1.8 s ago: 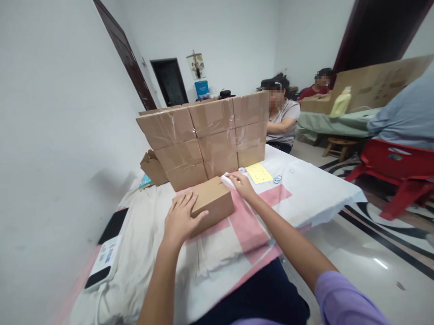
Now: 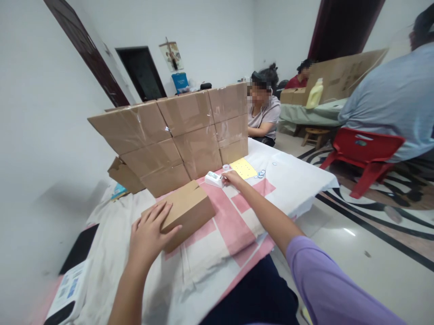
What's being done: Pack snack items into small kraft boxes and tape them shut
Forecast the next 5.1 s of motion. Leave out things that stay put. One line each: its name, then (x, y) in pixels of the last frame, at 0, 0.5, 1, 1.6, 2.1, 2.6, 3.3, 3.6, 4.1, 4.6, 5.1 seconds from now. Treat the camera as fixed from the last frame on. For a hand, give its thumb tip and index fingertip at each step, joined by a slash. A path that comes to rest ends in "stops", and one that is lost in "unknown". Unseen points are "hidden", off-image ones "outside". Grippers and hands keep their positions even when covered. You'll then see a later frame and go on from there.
small kraft box: (183, 215) (182, 215) (183, 214) (193, 208) (187, 219) (177, 230) (178, 225) (181, 222) (190, 215) (192, 215) (194, 214)
strip of clear tape: hidden (222, 180) (217, 179) (210, 176) (189, 184) (191, 189) (192, 201) (195, 199) (202, 183) (196, 182) (197, 183)
left hand: (175, 222)/(170, 204) (175, 221)/(170, 204) (175, 220)/(170, 203) (191, 216)/(183, 201) (186, 198)/(179, 186) (188, 192)/(185, 189) (178, 200)/(186, 203) (184, 195)/(187, 188) (189, 201)/(197, 184) (197, 203)/(195, 190) (197, 203)/(195, 189)

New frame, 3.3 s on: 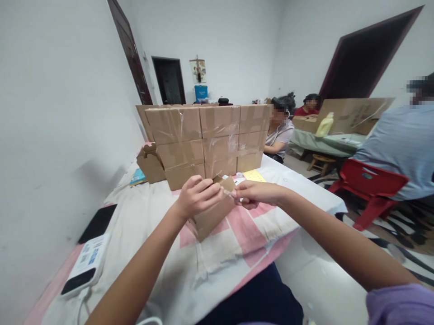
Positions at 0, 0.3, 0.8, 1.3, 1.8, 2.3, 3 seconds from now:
strip of clear tape: (227, 192) (227, 192) (232, 180) (221, 181) (219, 182) (222, 183) (229, 185)
left hand: (215, 189)/(219, 194) (216, 188)/(218, 183) (216, 195)/(222, 182) (221, 199)/(217, 188) stops
right hand: (229, 197)/(240, 203) (231, 193)/(240, 199) (231, 183)/(235, 186) (216, 177)/(218, 178) (216, 180)/(216, 178) (217, 182)/(218, 180) (228, 188)/(231, 184)

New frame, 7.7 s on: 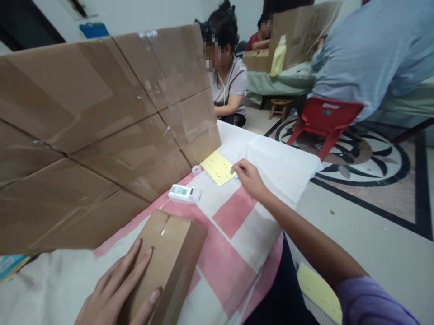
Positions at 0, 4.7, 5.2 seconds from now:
small kraft box: (163, 269) (241, 128) (236, 124)
right hand: (236, 166)/(233, 172) (241, 130)/(253, 118) (154, 205)/(145, 182)

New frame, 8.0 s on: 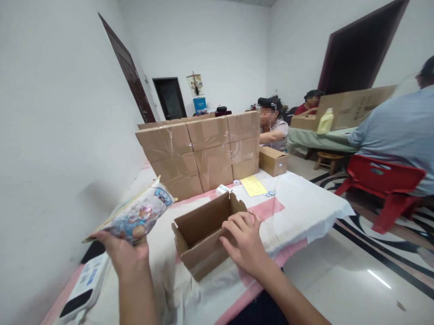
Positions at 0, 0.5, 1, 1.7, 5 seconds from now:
colorful printed pouch: (134, 217) (209, 220) (209, 211) (208, 225) (208, 225)
left hand: (96, 226)/(125, 213) (201, 208)/(198, 201) (194, 199)/(193, 195) (183, 220)/(184, 214) unknown
right hand: (223, 235)/(222, 230) (222, 238)/(220, 231) (224, 238)/(222, 233) (236, 225)/(244, 204) unknown

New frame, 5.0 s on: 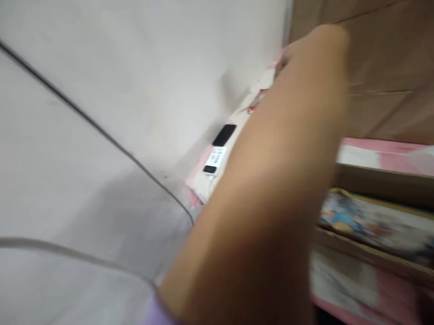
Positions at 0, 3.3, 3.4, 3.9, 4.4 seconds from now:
small kraft box: (380, 226) hidden hidden (295, 180) (294, 181)

